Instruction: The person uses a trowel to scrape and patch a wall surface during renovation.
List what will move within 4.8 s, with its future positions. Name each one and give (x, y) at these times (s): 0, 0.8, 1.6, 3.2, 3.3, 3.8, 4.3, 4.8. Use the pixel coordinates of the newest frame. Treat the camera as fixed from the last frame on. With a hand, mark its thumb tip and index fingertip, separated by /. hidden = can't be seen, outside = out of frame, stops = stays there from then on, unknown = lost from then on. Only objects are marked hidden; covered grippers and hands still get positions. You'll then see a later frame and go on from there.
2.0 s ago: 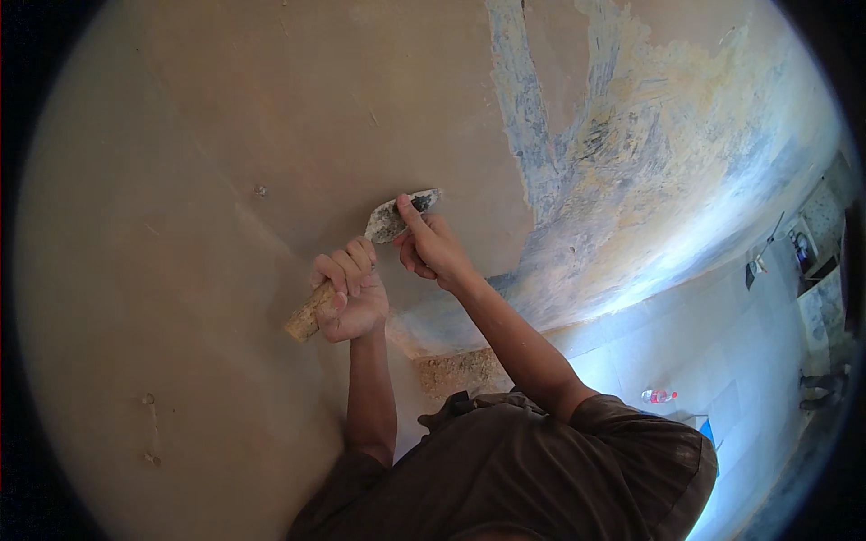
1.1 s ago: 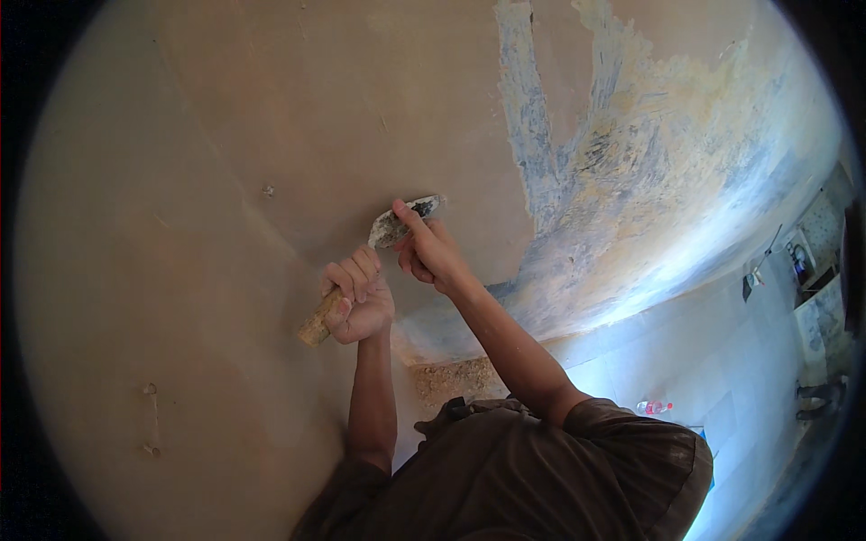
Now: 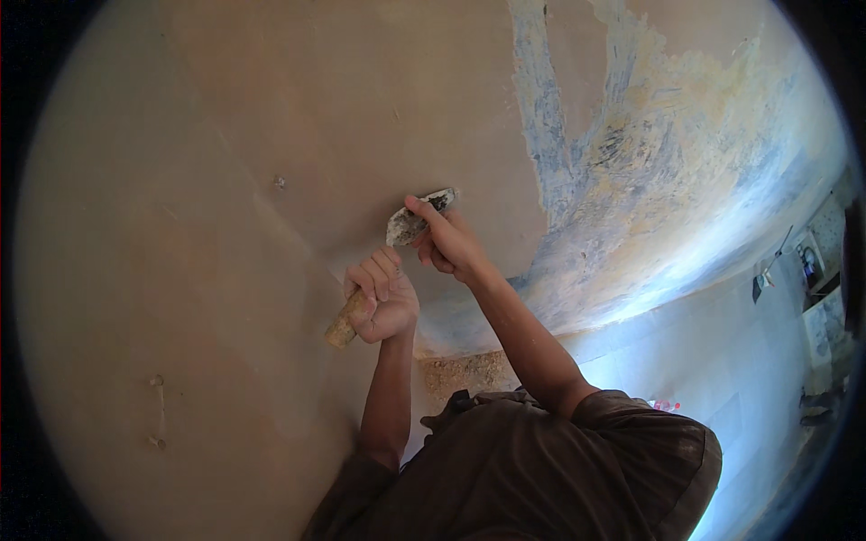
trowel with wooden handle: (395, 237) (392, 234) (391, 231) (390, 233) (391, 233) (393, 237) (397, 244) (407, 252)
left hand: (370, 300)/(368, 293) (364, 300)/(362, 291) (355, 286)/(354, 281) (363, 293)/(356, 282) (366, 295)/(358, 283) (372, 300)/(365, 290) (381, 306)/(375, 296) (403, 313)/(398, 303)
right hand: (411, 195)/(418, 239) (413, 194)/(415, 246) (419, 190)/(415, 245) (415, 191)/(414, 245) (415, 191)/(414, 245) (416, 196)/(413, 249) (414, 201)/(422, 251) (414, 209)/(429, 254)

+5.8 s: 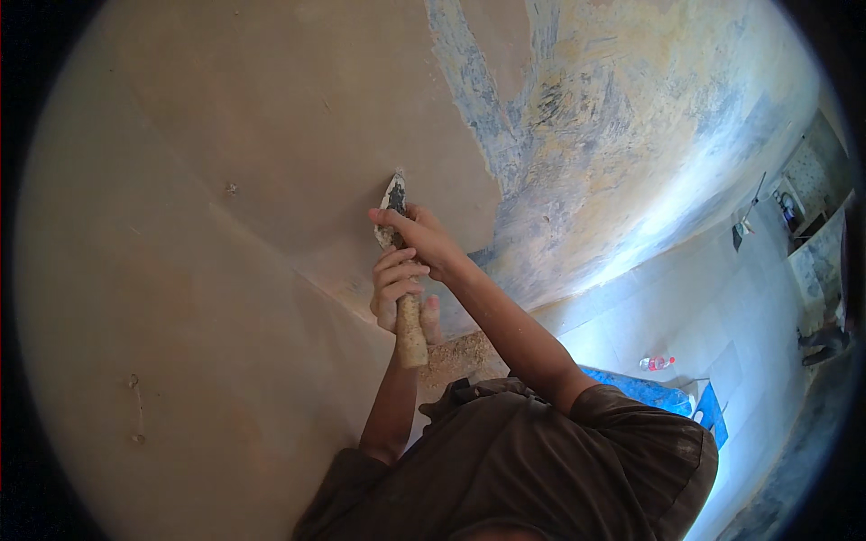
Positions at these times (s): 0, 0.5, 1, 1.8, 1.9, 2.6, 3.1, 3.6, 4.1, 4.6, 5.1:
trowel with wooden handle: (396, 246) (416, 257) (467, 223) (407, 243) (407, 241) (409, 239) (411, 240) (412, 239) (415, 239) (419, 238) (422, 241)
left hand: (436, 293)/(416, 284) (454, 305)/(427, 291) (472, 292)/(460, 260) (418, 272)/(431, 285) (416, 269)/(431, 281) (416, 264)/(433, 279) (416, 265)/(432, 280) (408, 266)/(428, 283) (410, 267)/(426, 286) (411, 266)/(431, 286) (414, 265)/(435, 286)
right hand: (375, 210)/(385, 225) (398, 226)/(410, 231) (485, 175)/(474, 182) (407, 206)/(397, 216) (408, 203)/(398, 214) (410, 201)/(402, 213) (411, 200)/(405, 214) (416, 202)/(417, 217) (414, 198)/(427, 218) stops

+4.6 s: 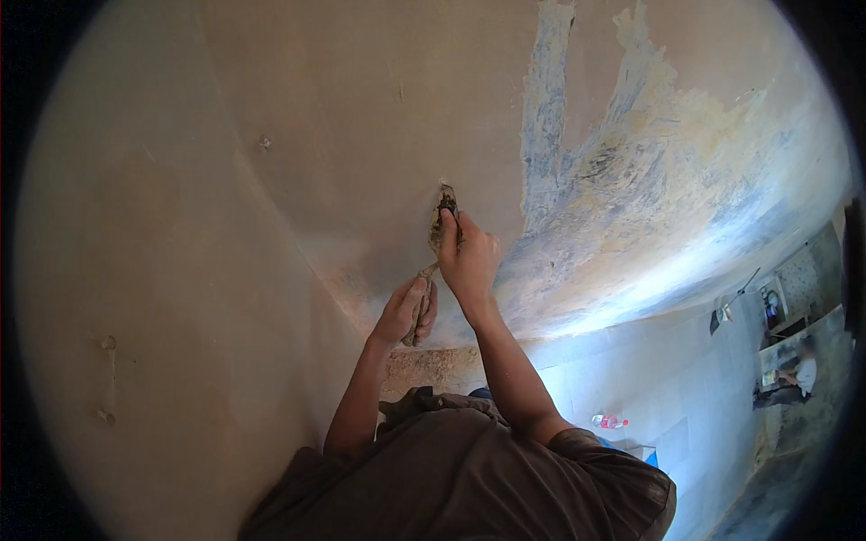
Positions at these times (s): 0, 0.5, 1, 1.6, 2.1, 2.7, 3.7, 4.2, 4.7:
left hand: (421, 277)/(433, 301) (424, 276)/(437, 302) (426, 281)/(441, 303) (428, 277)/(443, 301) (433, 282)/(450, 305) (447, 287)/(452, 303) (453, 289)/(464, 308) stops

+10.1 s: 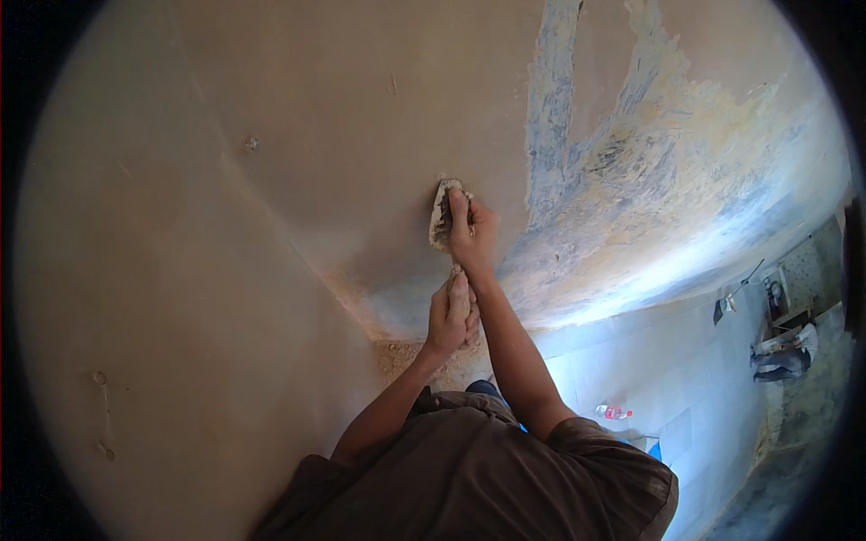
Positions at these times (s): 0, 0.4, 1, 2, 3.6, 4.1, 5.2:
right hand: (455, 196)/(451, 221) (457, 200)/(454, 225) (455, 201)/(451, 228) (456, 198)/(451, 228) (457, 190)/(455, 222) (459, 184)/(458, 217) (458, 176)/(457, 205)

